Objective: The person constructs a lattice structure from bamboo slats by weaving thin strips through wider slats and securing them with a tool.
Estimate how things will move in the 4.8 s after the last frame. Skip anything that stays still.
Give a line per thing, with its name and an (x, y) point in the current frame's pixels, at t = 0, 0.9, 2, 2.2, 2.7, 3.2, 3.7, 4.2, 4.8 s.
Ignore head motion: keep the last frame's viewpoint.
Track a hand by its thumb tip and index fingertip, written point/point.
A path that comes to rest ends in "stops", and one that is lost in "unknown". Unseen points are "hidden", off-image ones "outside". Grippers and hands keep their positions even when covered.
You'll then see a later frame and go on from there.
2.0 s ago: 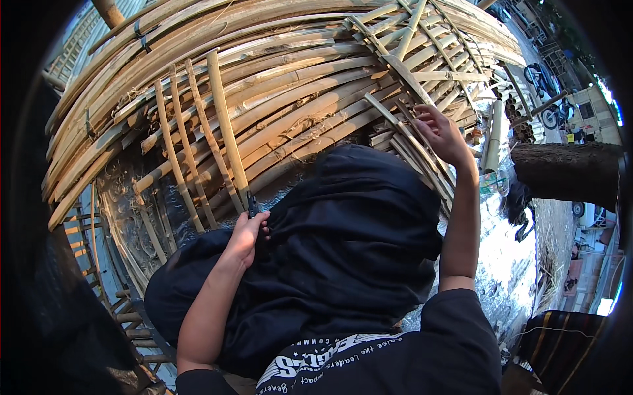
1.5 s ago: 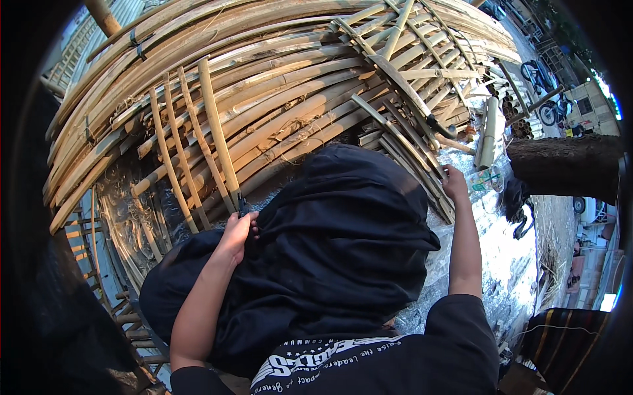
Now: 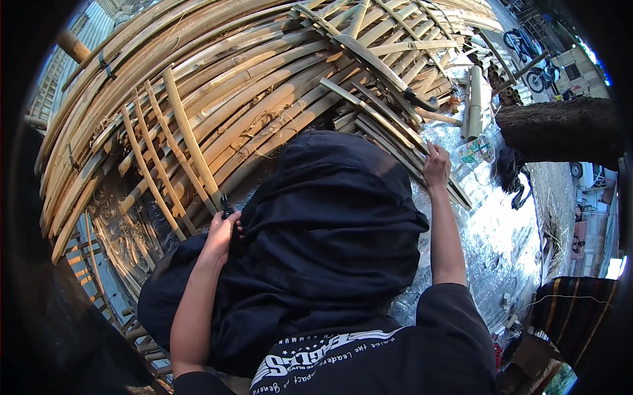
black multi-tool hammer: (228, 209) (229, 210) (230, 214) (226, 219) (230, 216) (227, 221) (230, 220) (235, 218) (240, 215)
short flat bamboo slat: hidden hidden (470, 97) (468, 97) (475, 99) (468, 85) (408, 47) (321, 18) (303, 5)
left hand: (238, 212)/(236, 214) (241, 212)/(238, 213) (239, 218)/(237, 220) (234, 224)/(232, 228) (237, 222)/(235, 224) (237, 221)/(234, 224) (239, 218)/(236, 219) (246, 214)/(241, 215) (252, 213)/(245, 213)
right hand: (429, 154)/(429, 141) (419, 155)/(420, 147) (463, 118)/(468, 120) (458, 120)/(464, 125) (464, 132)/(467, 133) (463, 100)/(457, 96) (411, 149)/(387, 106) (326, 185)/(309, 152) (316, 194)/(301, 166)

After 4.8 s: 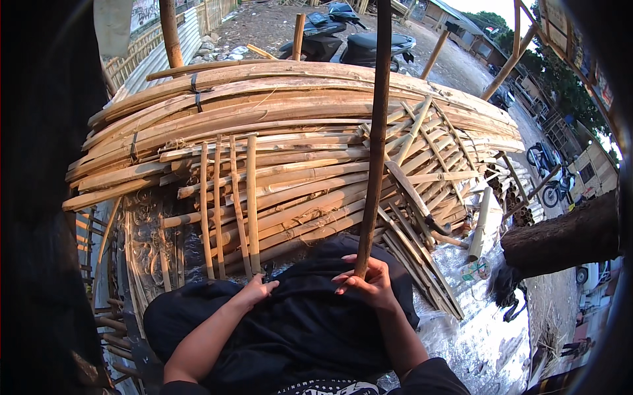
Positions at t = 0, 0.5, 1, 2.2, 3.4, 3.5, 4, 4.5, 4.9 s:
black multi-tool hammer: (267, 279) (268, 278) (210, 235) (186, 235) (186, 235) (187, 236) (190, 239) (194, 241) (197, 241)
short flat bamboo slat: (378, 143) (340, 164) (243, 218) (207, 234) (218, 240) (217, 241) (217, 241) (221, 244) (225, 244)
left hand: (279, 282)/(270, 280) (279, 279)/(269, 277) (200, 213)/(212, 216) (180, 222)/(192, 215) (182, 219)/(195, 216) (182, 220)/(196, 217) (184, 221)/(194, 218) (190, 223)/(198, 220) (197, 225)/(203, 218)
right hand: (349, 280)/(343, 258) (343, 265)/(335, 254) (311, 304)/(302, 288) (301, 317)/(287, 301) (301, 307)/(289, 301) (300, 309)/(288, 302) (296, 316)/(289, 290) (294, 321)/(287, 294) (292, 315)/(290, 291)

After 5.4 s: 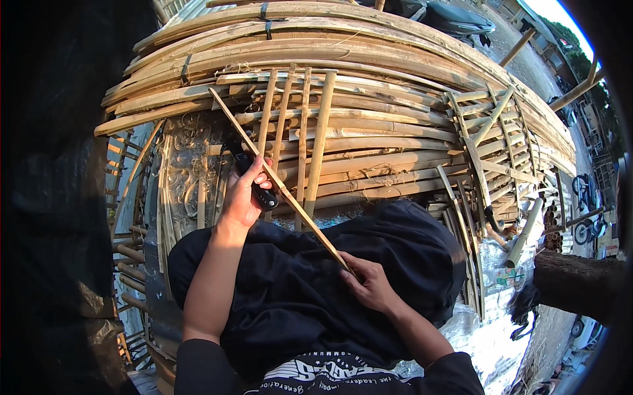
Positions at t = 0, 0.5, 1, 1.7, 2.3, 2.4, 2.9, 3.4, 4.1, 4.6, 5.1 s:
black multi-tool hammer: (252, 176) (247, 175) (248, 175) (249, 174) (249, 176) (249, 176) (252, 179) (274, 185) (326, 209) (334, 133) (343, 163)
short flat bamboo slat: (280, 186) (280, 183) (282, 182) (284, 179) (277, 184) (277, 186) (279, 193) (348, 186) (435, 98) (355, 113) (365, 133)
left hand: (255, 157)/(260, 155) (257, 156)/(255, 158) (260, 157)/(255, 158) (266, 158)/(258, 164) (256, 156)/(258, 165) (255, 156)/(258, 166) (259, 158)/(261, 167) (282, 171)/(287, 174) (335, 220)/(328, 218) (356, 135)/(343, 137) (363, 173)/(352, 166)
right hand: (343, 273)/(339, 253) (347, 272)/(336, 260) (348, 272)/(337, 259) (348, 272)/(335, 264) (339, 276)/(333, 269) (336, 280)/(331, 271) (338, 279)/(329, 271) (357, 260)/(346, 257) (384, 183)/(381, 172) (339, 196)/(340, 187) (354, 185)/(380, 159)

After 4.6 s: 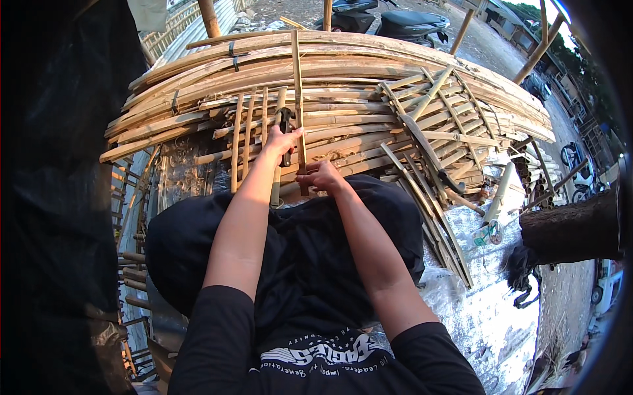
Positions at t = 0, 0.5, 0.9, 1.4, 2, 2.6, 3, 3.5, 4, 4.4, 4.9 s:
black multi-tool hammer: (286, 130) (304, 159) (315, 188) (308, 190) (302, 187) (296, 190) (314, 193) (316, 195) (322, 204) stops
short flat bamboo slat: (300, 114) (315, 130) (328, 146) (322, 150) (326, 132) (333, 113) (395, 82) (425, 77) (382, 118) (360, 148) (360, 150)
left hand: (302, 129)/(294, 133) (321, 164)/(312, 160) (324, 194)/(318, 188) (320, 194)/(311, 197) (316, 191)/(306, 190) (310, 191)/(302, 194) (323, 198)/(316, 199) (323, 201)/(317, 202) (328, 210)/(324, 210) stops
right hand: (298, 179)/(299, 174) (310, 170)/(329, 147) (320, 156)/(329, 145) (320, 161)/(324, 159) (323, 145)/(327, 143) (332, 124)/(340, 109) (388, 87)/(389, 82) (421, 85)/(423, 73) (389, 136)/(388, 122) (368, 170)/(370, 158) (362, 183)/(367, 167)

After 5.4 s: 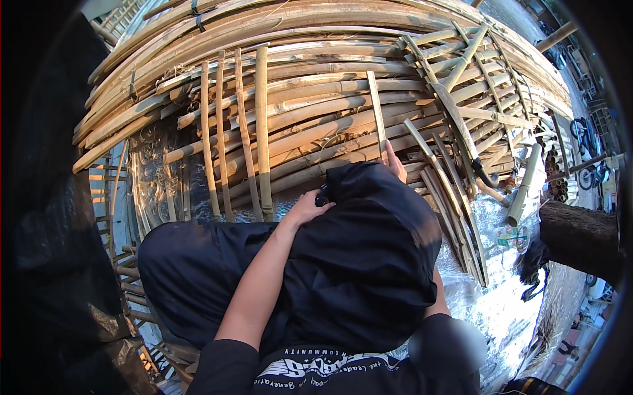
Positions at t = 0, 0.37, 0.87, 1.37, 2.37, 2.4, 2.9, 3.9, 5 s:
black multi-tool hammer: (322, 197) (318, 196) (313, 125) (306, 78) (307, 90) (305, 89) (307, 89) (316, 91) (325, 141)
small metal nail: hidden hidden hidden hidden hidden hidden hidden (456, 280) (332, 195)
left hand: (334, 205)/(323, 201) (327, 204)/(316, 196) (320, 130)/(312, 127) (318, 79)/(315, 62) (312, 95)/(304, 74) (311, 94)/(303, 73) (308, 93)/(304, 70) (311, 93)/(308, 71) (338, 122)/(331, 113)
right hand: (375, 160)/(388, 138) (396, 158)/(402, 139) (458, 228)/(457, 216) (424, 222)/(424, 217) (439, 298)/(443, 292) (438, 297)/(442, 291) (436, 293)/(436, 291) (461, 280)/(463, 278) (335, 205)/(335, 200)

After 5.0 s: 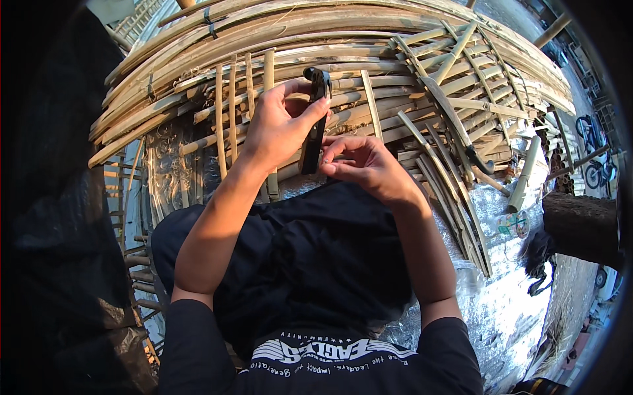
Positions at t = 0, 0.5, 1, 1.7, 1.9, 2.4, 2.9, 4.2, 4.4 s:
black multi-tool hammer: (316, 120) (310, 148) (324, 143) (374, 125) (422, 130) (426, 126) (420, 125) (386, 64) (386, 67)
small metal nail: (322, 163) (297, 193) (302, 181) (287, 149) (329, 111) (365, 79) stops
left hand: (325, 104)/(322, 98) (309, 147)/(307, 141) (300, 192)/(301, 178) (290, 155)/(291, 150) (329, 113)/(327, 113) (366, 80)/(360, 78) (366, 81)/(359, 78) (367, 84)/(363, 82) (369, 84)/(365, 82)
right hand: (325, 171)/(326, 168) (299, 199)/(296, 197) (304, 183)/(304, 184) (345, 156)/(364, 162) (378, 152)/(396, 159) (387, 150)/(402, 155) (384, 151)/(399, 154) (368, 76)/(384, 83) (365, 78)/(384, 84)

